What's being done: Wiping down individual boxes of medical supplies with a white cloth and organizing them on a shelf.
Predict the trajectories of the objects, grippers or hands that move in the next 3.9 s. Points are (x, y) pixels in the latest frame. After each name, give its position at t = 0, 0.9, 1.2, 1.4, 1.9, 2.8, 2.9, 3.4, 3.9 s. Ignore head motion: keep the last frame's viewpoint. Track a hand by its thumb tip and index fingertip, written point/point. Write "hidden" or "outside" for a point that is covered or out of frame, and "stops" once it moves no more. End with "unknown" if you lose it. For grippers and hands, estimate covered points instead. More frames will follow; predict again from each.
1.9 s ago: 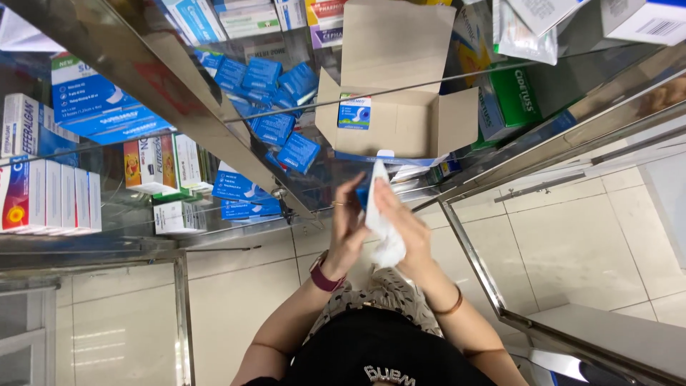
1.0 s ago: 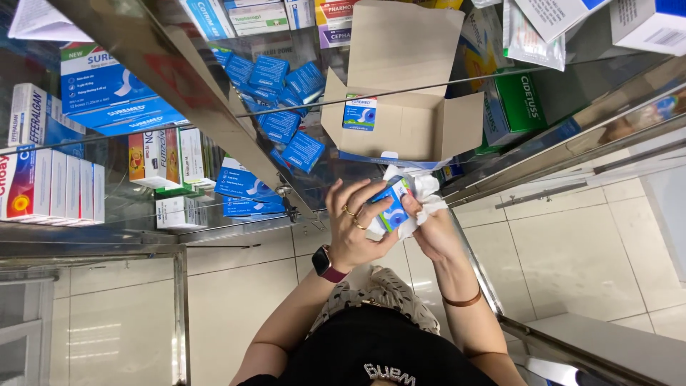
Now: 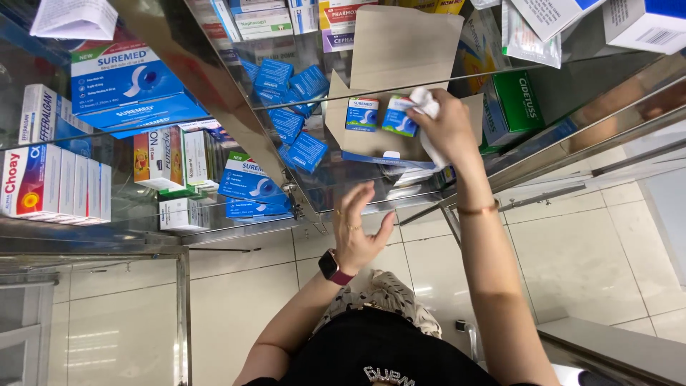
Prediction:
white cloth: (427, 116) (398, 138) (406, 134) (406, 144) (380, 186) (400, 220) (406, 221) (418, 216) (418, 219)
small blue Suremed box: (401, 116) (353, 142) stops
small blue Suremed box: (307, 152) (307, 152) (307, 152) (307, 152) (307, 151) (382, 223) (385, 226) (385, 216) (387, 226)
left hand: (391, 213)/(367, 188) (303, 228)/(297, 228) (251, 174)/(243, 171) (287, 168)/(276, 155) (310, 170)/(292, 143) (375, 246)/(375, 217) (375, 242)/(379, 216) (383, 239)/(368, 212) (397, 242)/(392, 214)
right hand: (409, 111)/(424, 98) (379, 128)/(376, 123) (394, 117)/(395, 116) (391, 153)/(404, 138) (379, 175)/(378, 168) (409, 200)/(377, 194) (396, 230)/(387, 209) (392, 216)/(397, 200) (423, 203)/(398, 190)

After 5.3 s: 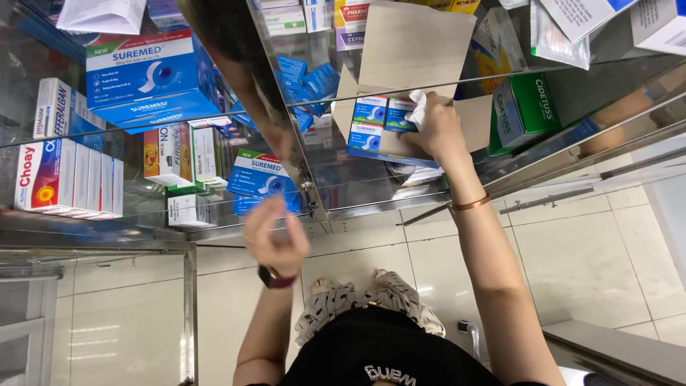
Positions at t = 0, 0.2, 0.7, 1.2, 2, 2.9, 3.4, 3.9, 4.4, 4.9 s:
white cloth: (418, 109) (413, 108) (436, 148) (415, 194) (415, 216) (436, 206) (405, 184) (426, 185) (421, 141) (427, 179)
small blue Suremed box: hidden hidden (229, 112) (399, 230) (389, 216) (400, 203) (391, 142) stops
left hand: (289, 213)/(278, 207) (250, 156)/(232, 145) (253, 113)/(218, 98) (399, 245)/(387, 209) (400, 230)/(381, 196) (404, 224)/(385, 199) (410, 140)/(383, 133) (404, 149)/(389, 143) (298, 222)/(294, 226) (268, 152)/(248, 122)
right hand: (403, 135)/(428, 95) (404, 131)/(421, 99) (444, 132)/(434, 125) (421, 198)/(405, 181) (403, 220)/(399, 218) (449, 192)/(439, 183) (394, 186)/(411, 153) (416, 182)/(423, 163) (424, 153)/(430, 127) (425, 154)/(430, 141)

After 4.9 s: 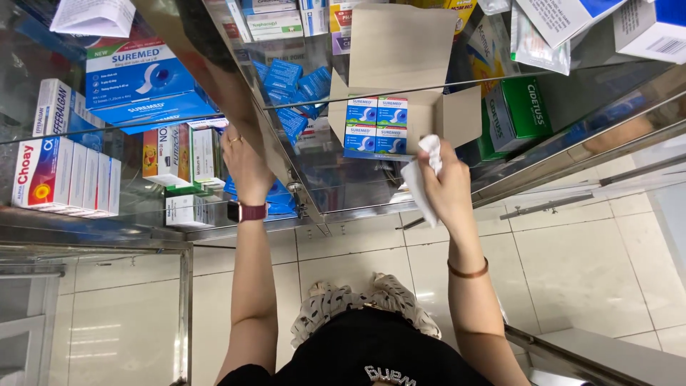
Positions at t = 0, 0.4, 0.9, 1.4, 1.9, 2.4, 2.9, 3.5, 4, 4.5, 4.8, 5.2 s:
white cloth: (423, 179) (405, 212) (421, 195) (403, 208) (430, 221) (459, 206) (474, 232) (459, 236) (420, 243) (430, 253) (466, 286) (483, 288)
small blue Suremed box: hidden hidden (354, 261) (388, 202) (410, 234) (431, 225) (440, 109) (465, 100) stops
small blue Suremed box: (293, 122) (293, 122) (293, 122) (293, 122) (293, 122) (293, 122) (293, 122) (293, 122) (311, 116) (320, 245) (469, 267) (472, 280)
left hand: (268, 151)/(248, 120) (258, 126)/(252, 107) (355, 287)/(339, 248) (380, 210)/(394, 187) (407, 243)/(415, 202) (425, 235)/(443, 200) (429, 126)/(439, 99) (421, 229)/(415, 226) (323, 125)/(297, 101) (361, 262)/(360, 232) (467, 285)/(499, 259) (475, 304)/(505, 283)
right hand: (422, 155)/(427, 142) (408, 196)/(401, 183) (444, 187)/(434, 176) (400, 209)/(396, 178) (423, 221)/(411, 203) (443, 207)/(441, 201) (483, 215)/(469, 214) (467, 220)/(457, 221) (430, 228)/(418, 231) (459, 247)/(436, 238) (464, 279)/(460, 259) (476, 284)/(470, 269)

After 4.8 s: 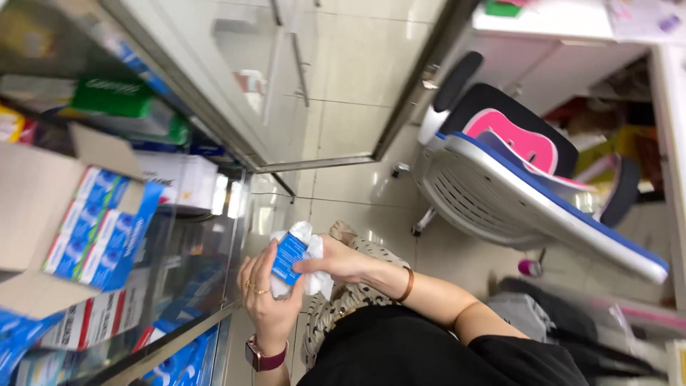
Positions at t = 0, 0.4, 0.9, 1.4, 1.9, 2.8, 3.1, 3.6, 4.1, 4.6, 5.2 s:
white cloth: (309, 263) (326, 236) (310, 241) (284, 240) (300, 218) (288, 205) (287, 207) (285, 218) (288, 231) (294, 236) (274, 252)
small blue Suremed box: (288, 258) (308, 252) (297, 258) (266, 247) (282, 236) (148, 214) (160, 209) (172, 208) stops
left hand: (299, 271)/(272, 247) (326, 264)/(302, 242) (319, 265)/(281, 251) (280, 250)/(226, 241) (278, 260)/(247, 239) (147, 226)/(112, 226) (165, 228)/(136, 216) (172, 219)/(152, 220) outside (24, 346)/(5, 351) outside
right hand: (296, 268)/(285, 255) (313, 249)/(306, 239) (295, 252)/(290, 245) (268, 245)/(262, 241) (281, 219)/(280, 217) (265, 192)/(271, 196) (265, 195)/(269, 199) (264, 206)/(265, 209) (268, 223)/(269, 224) (273, 226)/(275, 226) (266, 246)/(257, 242)

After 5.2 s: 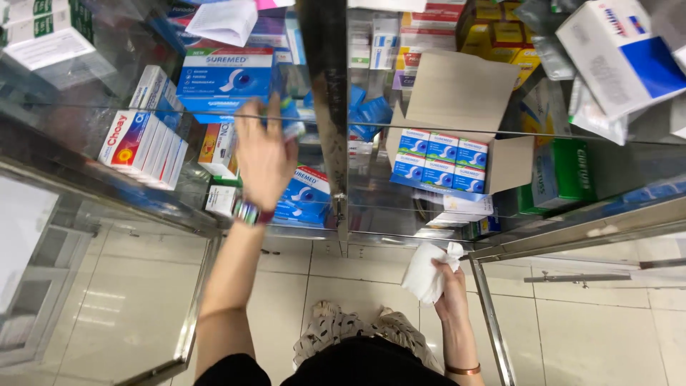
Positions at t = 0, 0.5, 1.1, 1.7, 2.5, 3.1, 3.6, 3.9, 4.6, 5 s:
white cloth: (429, 270) (415, 258) (426, 275) (465, 264) (468, 267) (470, 265) (470, 266) (466, 262) (440, 256) (440, 246)
small blue Suremed box: (285, 120) (398, 278) (410, 252) (440, 252) (444, 202) (429, 146) (429, 140) stops
small blue Suremed box: (329, 96) (329, 96) (329, 96) (329, 96) (329, 96) (329, 96) (329, 96) (329, 96) (355, 193) (373, 262)
left hand: (286, 138)/(272, 94) (401, 302)/(397, 259) (403, 239)/(415, 236) (422, 254)/(431, 253) (431, 220)/(444, 181) (432, 170)/(443, 162) (447, 192)/(462, 176) (284, 132)/(283, 125) (294, 136)/(288, 105) (380, 282)/(356, 241)
right hand: (436, 264)/(434, 252) (418, 267)/(414, 264) (422, 286)/(419, 259) (462, 260)/(456, 249) (488, 267)/(478, 250) (490, 266)/(481, 254) (489, 267)/(480, 254) (484, 263)/(478, 250) (457, 256)/(452, 245) (454, 249)/(450, 239)

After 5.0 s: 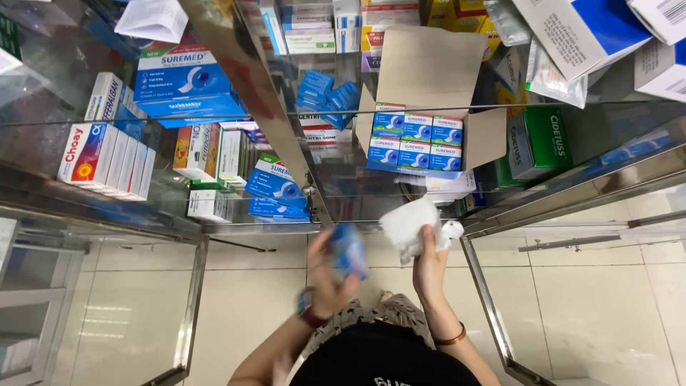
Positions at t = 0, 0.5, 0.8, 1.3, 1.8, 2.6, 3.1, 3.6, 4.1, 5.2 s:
white cloth: (415, 227) (378, 246) (394, 233) (439, 230) (437, 237) (428, 241) (421, 240) (415, 238) (426, 229) (429, 242)
small blue Suremed box: (347, 252) (377, 213) (388, 223) (406, 240) (410, 194) (385, 151) stops
small blue Suremed box: hidden hidden hidden hidden hidden hidden hidden (283, 88) (362, 266) (400, 243)
left hand: (356, 271)/(328, 233) (371, 236)/(384, 221) (381, 233)/(395, 226) (385, 215)/(387, 210) (404, 212)/(416, 173) (388, 218)/(405, 203) (293, 100)/(294, 74) (268, 114)/(259, 96) (354, 279)/(348, 242) (384, 219)/(395, 227)
right hand: (428, 229)/(424, 219) (366, 256)/(378, 227) (395, 236)/(398, 206) (416, 234)/(420, 220) (446, 230)/(438, 221) (433, 235)/(426, 224) (426, 235)/(419, 225) (423, 236)/(419, 227) (435, 234)/(434, 221) (430, 235)/(418, 229)

